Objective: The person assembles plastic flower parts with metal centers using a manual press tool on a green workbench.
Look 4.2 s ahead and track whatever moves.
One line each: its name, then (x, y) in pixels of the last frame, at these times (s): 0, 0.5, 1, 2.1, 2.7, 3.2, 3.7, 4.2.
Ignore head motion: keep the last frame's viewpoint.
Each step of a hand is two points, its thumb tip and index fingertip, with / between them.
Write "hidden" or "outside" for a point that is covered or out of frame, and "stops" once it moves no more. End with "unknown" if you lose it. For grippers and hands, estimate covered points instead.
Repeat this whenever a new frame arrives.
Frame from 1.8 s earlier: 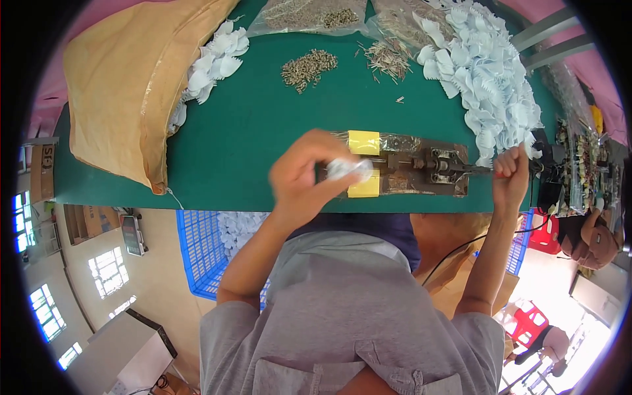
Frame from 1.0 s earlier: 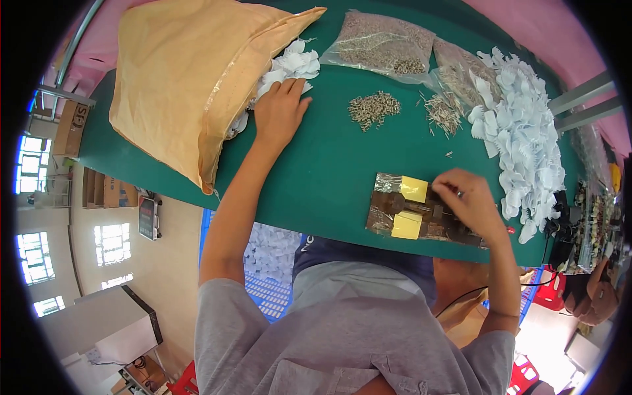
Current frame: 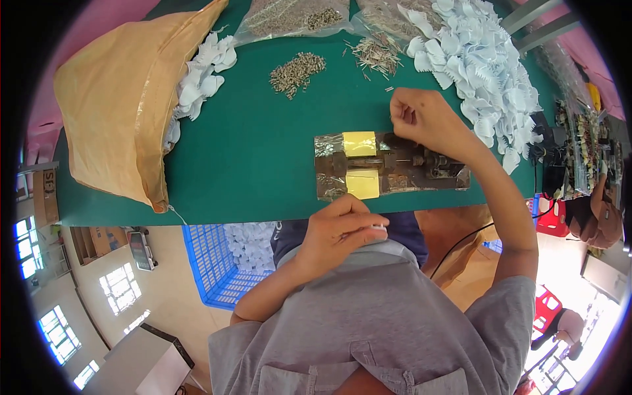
white plastic clip half: (379, 230) (371, 201) (362, 170) stops
thin metal pin: hidden hidden hidden (312, 115) (371, 164) hidden hidden hidden
left hand: (377, 238)/(381, 227) (357, 190)/(362, 174) (350, 174)/(352, 142) (353, 177)/(340, 152) (357, 178)/(345, 154) (356, 174)/(347, 151) (356, 173)/(348, 151) (355, 176)/(360, 164)
right hand: (398, 126)/(399, 117) (377, 163)/(373, 156) (387, 172)/(377, 159) (328, 118)/(320, 107) (381, 167)/(376, 153) (381, 177)/(376, 163) (372, 173)/(368, 164) (402, 77)/(399, 70)

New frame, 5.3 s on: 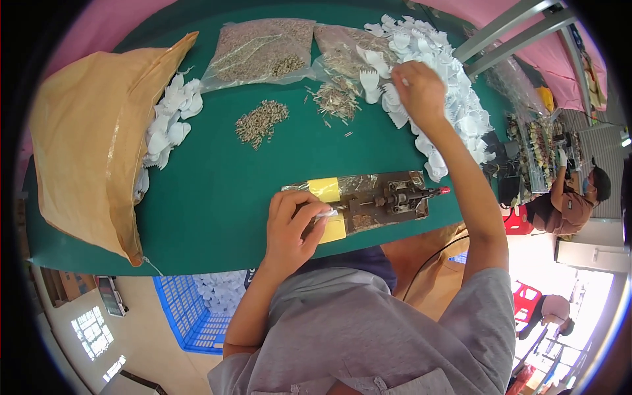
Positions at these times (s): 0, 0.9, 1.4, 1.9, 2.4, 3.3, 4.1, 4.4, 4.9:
white plastic clip half: (404, 81) (326, 202) (329, 203) (331, 202) (328, 202) (327, 207) (328, 204) (323, 202) (317, 200)
red-tipped press lever: (440, 191) (440, 191) (440, 191) (440, 191) (440, 191) (440, 191) (436, 188) (435, 188) (431, 200)
left hand: (322, 218)/(322, 209) (322, 218)/(322, 192) (326, 221)/(327, 200) (329, 220)/(330, 200) (327, 218)/(323, 199) (331, 219)/(326, 204) (336, 215)/(326, 202) (331, 212)/(322, 203) (328, 209)/(317, 201)
right hand: (390, 78)/(394, 77) (362, 142)/(358, 135) (311, 139)/(309, 134) (275, 139)/(276, 134) (337, 201)/(335, 198) (335, 211)/(334, 206) (389, 177)/(389, 160) (444, 179)/(440, 177) (424, 163)/(418, 165)

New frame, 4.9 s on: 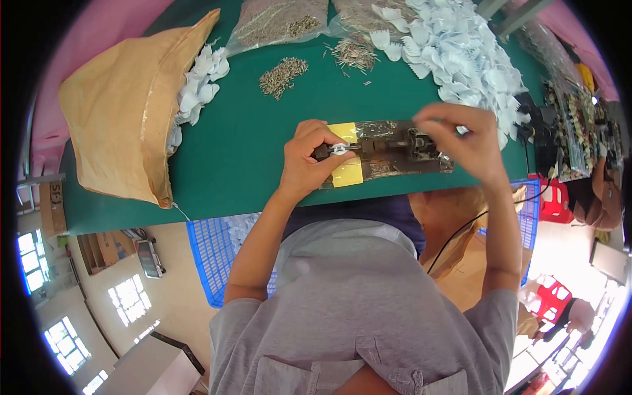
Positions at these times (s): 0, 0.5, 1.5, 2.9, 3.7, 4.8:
white plastic clip half: hidden hidden hidden (353, 176) (352, 165) (347, 160)
white plastic clip half: hidden hidden hidden (366, 109) (365, 110) (345, 149)
red-tipped press lever: (446, 138) (463, 148) (473, 139) hidden (456, 137) (456, 137)
left hand: (350, 156)/(338, 147) (349, 150)/(339, 142) (207, 216)/(201, 215) (353, 178)/(350, 172) (348, 169)/(347, 162) (347, 163)/(339, 132)
right hand: (444, 106)/(439, 111) (457, 85)/(442, 105) (509, 111)/(501, 117) (378, 101)/(381, 87) (370, 107)/(359, 97) (383, 82)/(380, 78)

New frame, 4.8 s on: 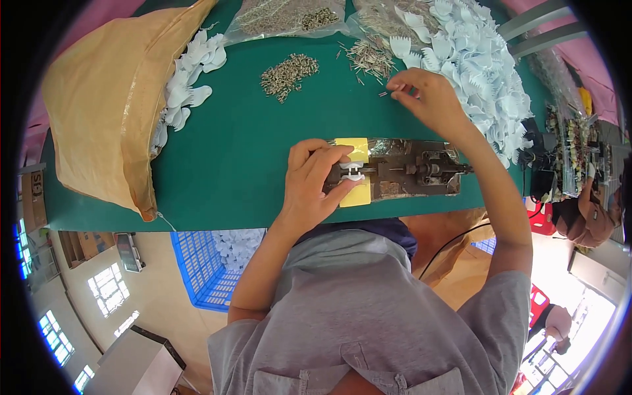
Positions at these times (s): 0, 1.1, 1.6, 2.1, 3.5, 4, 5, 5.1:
left hand: (351, 179)/(348, 148) (355, 180)/(350, 160) (353, 180)/(350, 159) (352, 181)/(351, 162) (355, 178)/(356, 163) (353, 179)/(352, 166) (344, 185)/(336, 179) (348, 184)/(343, 178)
right hand: (395, 95)/(392, 89) (393, 109)/(388, 105) (376, 167)/(374, 158) (371, 174)/(371, 166) (375, 177)/(375, 167) (373, 176)/(373, 164) (373, 181)/(365, 171) (385, 172)/(379, 162)

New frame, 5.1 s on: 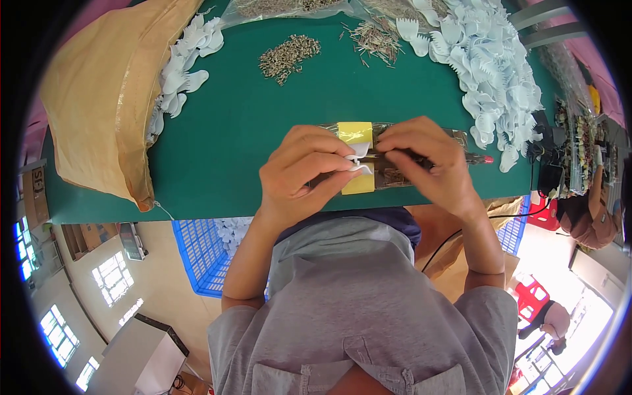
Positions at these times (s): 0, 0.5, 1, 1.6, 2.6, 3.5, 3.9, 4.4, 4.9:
small metal spring: hidden hidden hidden (308, 68) (360, 154) (360, 156) hidden hidden hidden
left hand: (351, 171)/(345, 165) (351, 165)/(350, 162) (355, 165)/(355, 136) (362, 168)/(357, 145) (357, 166)/(347, 143) (355, 167)/(346, 143) (354, 168)/(346, 139) (352, 168)/(344, 113) (353, 167)/(343, 113)
right hand: (390, 159)/(384, 149) (387, 164)/(383, 151) (379, 162)/(379, 146) (310, 69)/(311, 63) (370, 156)/(372, 152) (368, 156)/(375, 149) (369, 149)/(369, 144) (380, 165)/(378, 153) (378, 147)/(378, 138)

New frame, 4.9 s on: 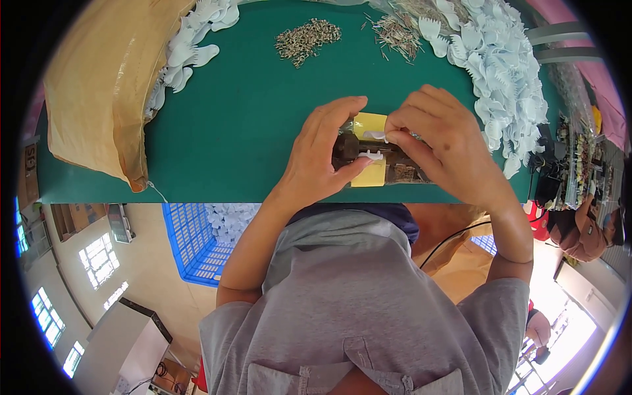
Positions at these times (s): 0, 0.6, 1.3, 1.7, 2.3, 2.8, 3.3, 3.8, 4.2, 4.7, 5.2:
white plastic clip half: (374, 136) (371, 143) (370, 144) (370, 143) (367, 142) (366, 142) (368, 143) (371, 145) (368, 146) stops
small metal spring: hidden hidden (380, 129) (379, 126) (377, 148) (373, 148) (373, 149) (373, 151) (372, 151) stops
left hand: (364, 159)/(362, 103) (362, 160)/(364, 105) (363, 162)/(365, 109) (362, 160)/(366, 109) (361, 159)/(366, 110) (360, 158)/(366, 110) (364, 160)/(368, 119) (377, 163)/(367, 144) (371, 159)/(370, 144) (368, 158)/(366, 145) (367, 156)/(364, 143)
right hand: (396, 141)/(397, 132) (392, 130)/(394, 127) (391, 114)/(396, 110) (385, 129)/(390, 122) (386, 150)/(384, 147) (382, 154)/(383, 151) (377, 149)/(387, 138) (434, 131)/(437, 122) (501, 159)/(499, 153) (494, 162)/(490, 159) (528, 140)/(507, 163)

